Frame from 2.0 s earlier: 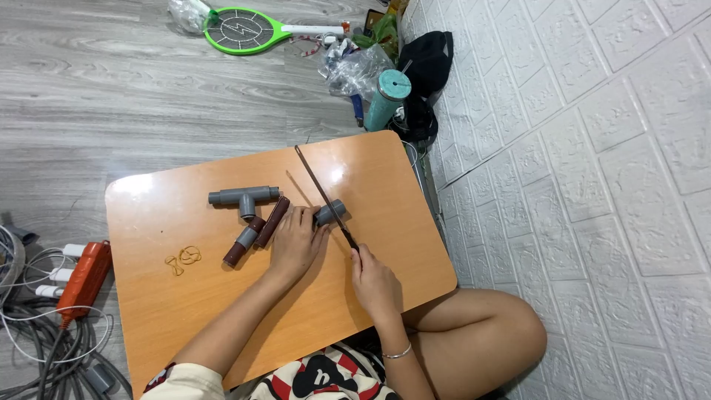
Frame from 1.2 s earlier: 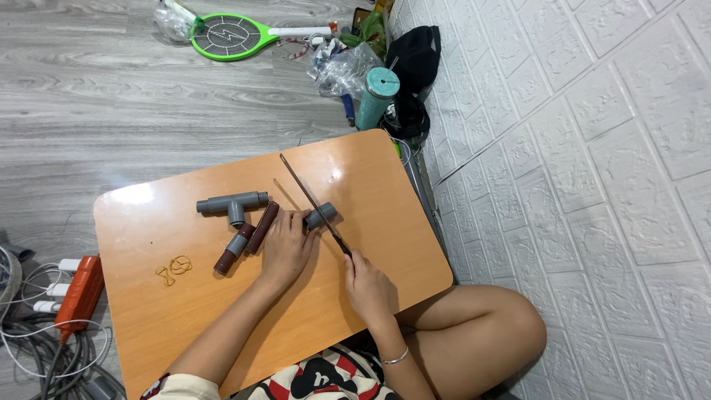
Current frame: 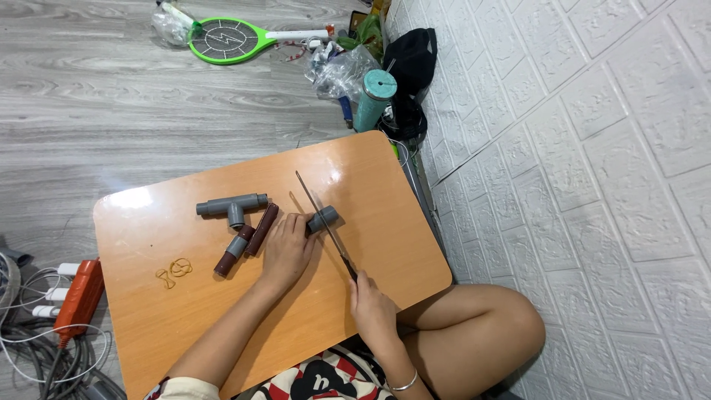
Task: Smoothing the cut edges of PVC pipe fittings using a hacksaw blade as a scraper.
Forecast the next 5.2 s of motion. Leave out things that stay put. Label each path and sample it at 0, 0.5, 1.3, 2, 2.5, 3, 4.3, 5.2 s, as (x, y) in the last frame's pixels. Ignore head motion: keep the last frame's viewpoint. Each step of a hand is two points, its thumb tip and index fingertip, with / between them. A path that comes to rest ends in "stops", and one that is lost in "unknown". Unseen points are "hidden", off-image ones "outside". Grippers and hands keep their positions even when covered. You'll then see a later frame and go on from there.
hacksaw blade with black handle: (327, 224) (314, 199) (324, 212) (338, 195) (333, 199) (336, 198) (318, 203) (315, 202)
gray PVC coupling on short maroon pipe: (320, 220) (322, 220) (322, 217) (316, 212) (314, 213) (313, 207) (307, 207) (307, 206)
left hand: (314, 233)/(308, 215) (318, 232)/(312, 219) (320, 230)/(305, 218) (316, 226)/(302, 213) (315, 225)/(299, 214) (312, 221)/(297, 210) stops
right hand: (352, 283)/(360, 277) (340, 253)/(347, 251) (347, 270)/(351, 268) (350, 249)/(344, 254) (347, 251)/(345, 260) (355, 248)/(354, 234) (344, 254)/(341, 235) (342, 253)/(340, 234)

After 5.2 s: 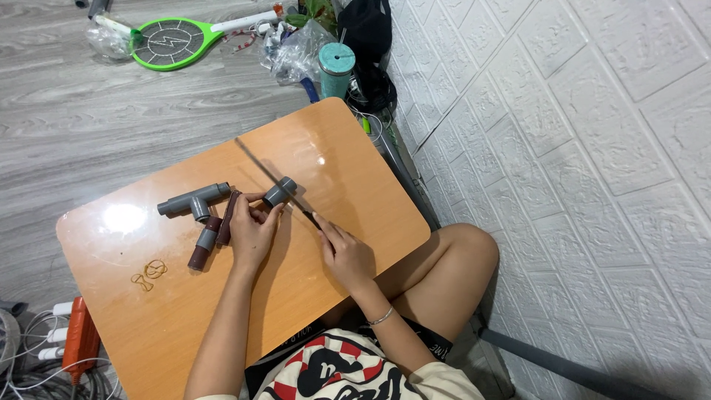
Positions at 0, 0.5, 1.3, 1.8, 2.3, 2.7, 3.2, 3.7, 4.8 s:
hacksaw blade with black handle: (282, 188) (281, 189) (283, 188) (284, 188) (281, 191) (269, 180) (278, 188) (284, 193) (290, 200)
right hand: (320, 234)/(315, 216) (320, 235)/(313, 216) (321, 234)/(315, 215) (322, 233)/(316, 214) (318, 236)/(313, 218) (308, 225)/(298, 205) (319, 235)/(311, 215) (321, 238)/(314, 217) (330, 247)/(320, 226)

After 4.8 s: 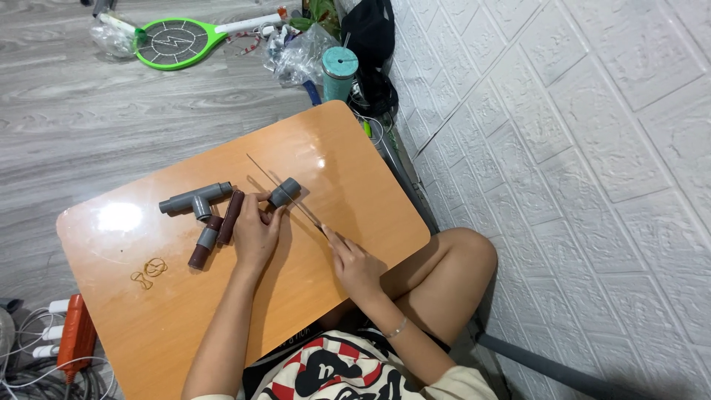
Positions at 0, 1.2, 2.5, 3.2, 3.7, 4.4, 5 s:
hacksaw blade with black handle: (293, 200) (288, 190) (275, 176) (305, 209) stops
right hand: (332, 247)/(322, 226) (324, 234)/(316, 213) (314, 224)/(305, 202) (348, 260)/(335, 235) (344, 256)/(335, 235) stops

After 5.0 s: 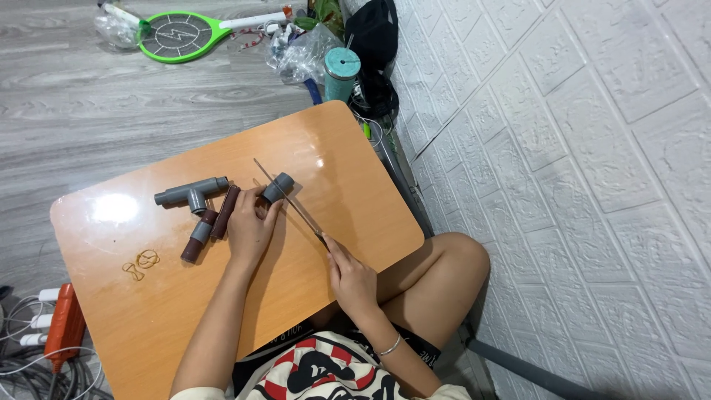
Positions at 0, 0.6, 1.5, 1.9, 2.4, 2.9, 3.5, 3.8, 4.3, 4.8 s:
hacksaw blade with black handle: (295, 208) (273, 183) (278, 180) (276, 180) (266, 167) (303, 210) (320, 224) (315, 226) (316, 226) (291, 201)
right hand: (332, 255)/(325, 234) (306, 228)/(301, 208) (309, 231)/(307, 214) (309, 230)/(308, 215) (298, 215)/(297, 204) (337, 258)/(338, 249) (353, 270)/(356, 264) (352, 274)/(353, 272) (352, 272)/(355, 267) (325, 247)/(330, 250)

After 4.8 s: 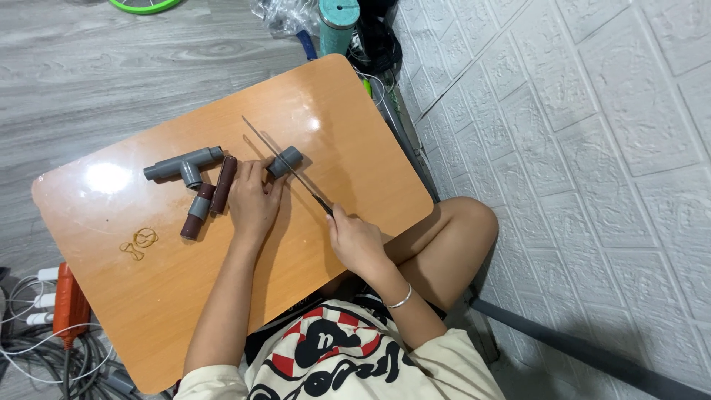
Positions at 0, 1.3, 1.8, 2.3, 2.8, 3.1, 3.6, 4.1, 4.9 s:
hacksaw blade with black handle: (291, 169) (336, 208) (334, 209) (309, 188) (278, 146) (293, 164) (306, 181) (274, 142) (334, 211)
right hand: (330, 217)/(336, 219) (371, 252)/(375, 245) (372, 254)/(375, 248) (345, 237)/(351, 232) (312, 197)/(318, 193) (328, 217)/(332, 212) (338, 232)/(346, 232) (308, 195)/(317, 194) (366, 261)/(370, 276)

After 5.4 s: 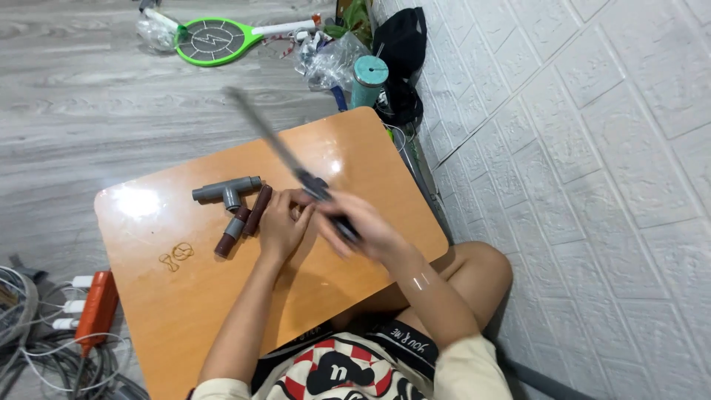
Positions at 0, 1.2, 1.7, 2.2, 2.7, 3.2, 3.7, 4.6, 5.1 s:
hacksaw blade with black handle: (294, 166) (106, 180) (193, 213) (176, 250) (327, 180) (315, 187) (313, 191) (319, 193) (329, 220)
gray PVC coupling on short maroon pipe: (313, 192) (311, 202) (313, 200) (290, 175) (306, 190) (310, 191) stops
left hand: (302, 213)/(298, 194) (309, 204)/(298, 201) (308, 204)/(298, 200) (288, 189)/(282, 177) (303, 199)/(293, 188) (308, 202)/(298, 189) stops
right hand: (328, 203)/(307, 207) (188, 224)/(156, 244) (287, 278)/(277, 291) (289, 308)/(282, 329) (337, 231)/(330, 233) (339, 238)/(338, 237) (337, 247)/(342, 241) (344, 248)/(349, 239) (355, 271)/(358, 266)

